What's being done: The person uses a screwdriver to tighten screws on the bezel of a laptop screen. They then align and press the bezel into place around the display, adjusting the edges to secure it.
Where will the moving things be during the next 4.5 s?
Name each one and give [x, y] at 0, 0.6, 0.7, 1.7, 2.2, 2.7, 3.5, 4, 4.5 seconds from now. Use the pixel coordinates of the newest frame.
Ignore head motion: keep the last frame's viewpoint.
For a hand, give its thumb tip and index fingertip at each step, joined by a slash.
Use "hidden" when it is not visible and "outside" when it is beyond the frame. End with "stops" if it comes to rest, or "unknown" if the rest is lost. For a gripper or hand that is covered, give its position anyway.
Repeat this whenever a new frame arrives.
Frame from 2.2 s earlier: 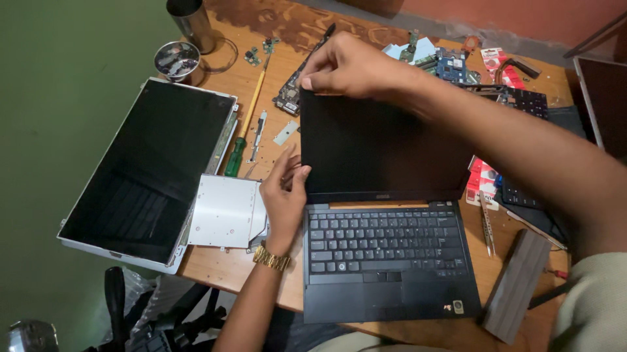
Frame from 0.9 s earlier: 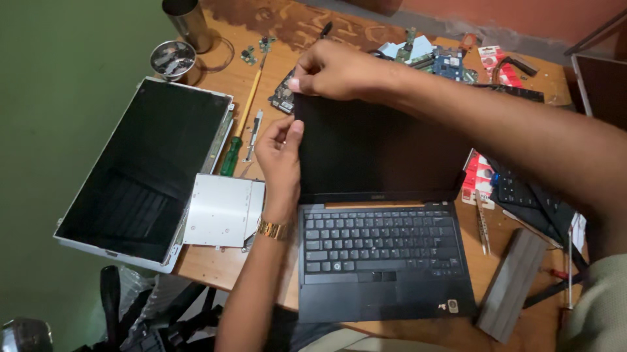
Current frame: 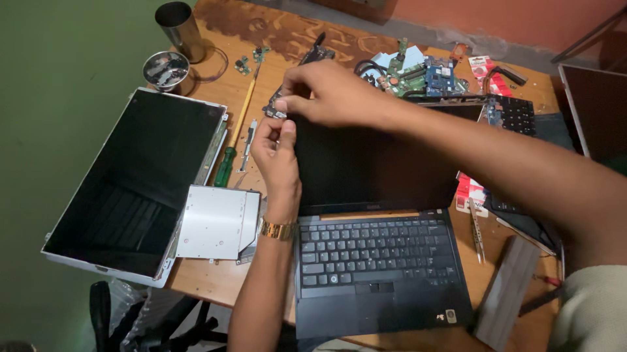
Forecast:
black Dell laptop: [374, 213] [373, 209] [373, 209] [381, 206] [385, 206] [385, 199] [373, 201] stops
left hand: [291, 120]/[292, 127] [295, 149]/[289, 151] [295, 150]/[290, 149] [307, 192]/[299, 190] [311, 202]/[308, 187] [316, 206]/[310, 187] [323, 207]/[311, 173] stops
right hand: [283, 98]/[292, 95] [281, 98]/[291, 92] [281, 105]/[290, 94] [295, 101]/[296, 102] [324, 197]/[324, 189] [328, 210]/[339, 201] [338, 208]/[355, 200] [346, 205]/[363, 200] [364, 207]/[392, 202]

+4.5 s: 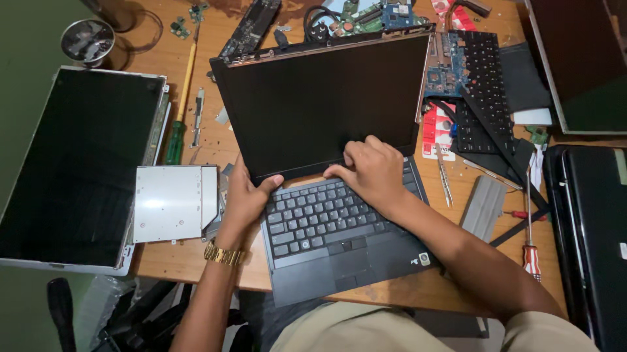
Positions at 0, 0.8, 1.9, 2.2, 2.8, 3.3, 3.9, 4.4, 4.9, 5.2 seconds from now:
black Dell laptop: [333, 166] [340, 168] [339, 167] [339, 166] [336, 169] [342, 163] [346, 164] [342, 169] [332, 178] [331, 178]
black L-shaped bezel piece: [505, 149] [505, 149] [505, 149] [505, 149] [505, 149] [505, 136] [572, 71] [456, 68] [335, 54] [334, 58]
left hand: [280, 176]/[266, 143] [281, 176]/[263, 142] [280, 174]/[264, 142] [281, 174]/[265, 142] [275, 176]/[263, 148] [275, 174]/[258, 144] [278, 173]/[252, 139] [221, 128]/[208, 107] [219, 71]/[217, 47] [224, 70]/[220, 48]
right hand: [325, 172]/[354, 164] [365, 160]/[398, 137] [396, 149]/[406, 113] [401, 146]/[399, 116] [410, 134]/[410, 134] [468, 129]/[468, 121] [576, 101]/[583, 93] [443, 84]/[455, 56] [337, 60]/[336, 44] [341, 64]/[340, 47]

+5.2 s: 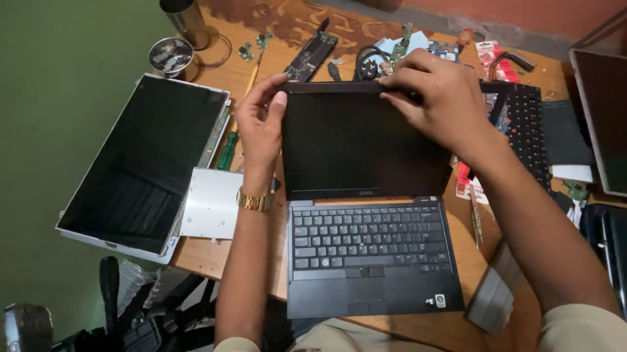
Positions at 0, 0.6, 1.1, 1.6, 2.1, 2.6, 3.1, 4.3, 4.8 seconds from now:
black Dell laptop: [366, 198] [365, 199] [366, 198] [367, 200] [361, 197] [354, 195] stops
black L-shaped bezel piece: [392, 87] [385, 88] [384, 87] [387, 89] [379, 88] [367, 83] [372, 85] [367, 86] [366, 87]
right hand: [387, 98]/[388, 83] [382, 97]/[384, 84] [379, 94]/[382, 82] [380, 97]/[383, 86] [329, 86]/[348, 78] [320, 82]/[328, 79] [324, 86]/[331, 83] [334, 89]/[339, 87] [315, 92]/[322, 90]

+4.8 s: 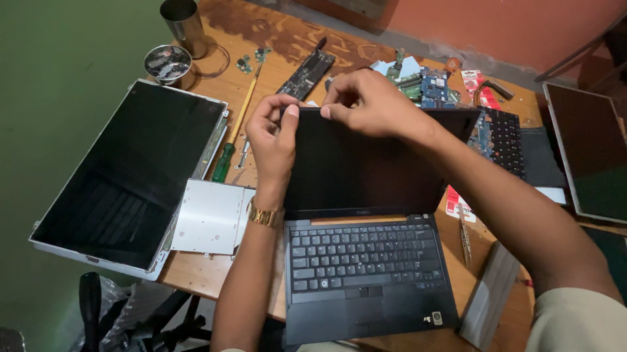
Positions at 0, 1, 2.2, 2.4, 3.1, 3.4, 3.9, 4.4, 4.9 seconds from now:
left hand: [294, 106]/[295, 102] [300, 111]/[302, 107] [276, 106]/[289, 108] [276, 106]/[289, 108] [279, 107]/[290, 108] [279, 107]/[291, 111] [281, 107]/[291, 112] [290, 110]/[290, 101] [308, 117]/[304, 113]
right hand: [325, 114]/[330, 111] [315, 111]/[317, 104] [308, 124]/[301, 110] [309, 122]/[299, 110] [303, 122]/[296, 111] [301, 123]/[299, 114] [302, 119]/[314, 113] [325, 115]/[326, 112] [335, 117]/[335, 111]

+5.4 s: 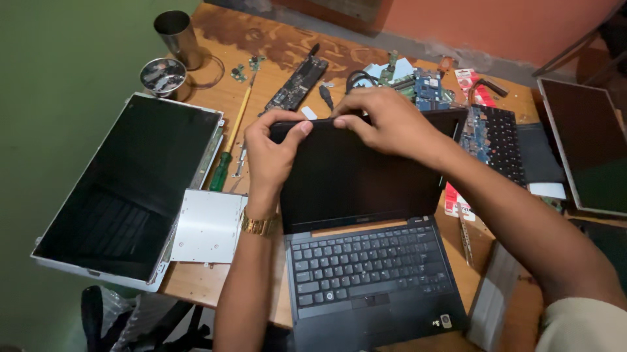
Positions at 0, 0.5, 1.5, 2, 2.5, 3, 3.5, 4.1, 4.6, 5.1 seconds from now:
right hand: [343, 125]/[346, 118] [385, 121]/[383, 117] [354, 123]/[355, 119] [378, 118]/[380, 115] [421, 114]/[424, 112] [434, 115]/[438, 119] [453, 105]/[451, 113] [455, 133]/[458, 134] [445, 155]/[447, 157] [440, 164]/[446, 168]

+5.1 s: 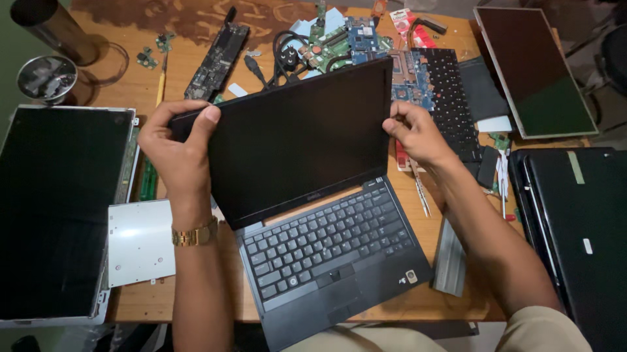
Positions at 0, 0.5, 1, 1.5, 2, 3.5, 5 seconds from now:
black L-shaped bezel piece: [287, 90] [288, 93] [288, 92] [290, 95] [290, 93] [276, 94] [275, 97]
left hand: [215, 111]/[206, 110] [216, 114]/[206, 110] [215, 113]/[206, 110] [215, 112]/[206, 110] [216, 113]/[206, 111] [382, 90]/[373, 62] [381, 94]/[368, 56]
right hand: [383, 126]/[389, 129] [384, 140]/[389, 142] [386, 154]/[391, 154] [385, 159]/[387, 149] [388, 155]/[392, 150] [378, 164]/[374, 159] [380, 179]/[381, 172]

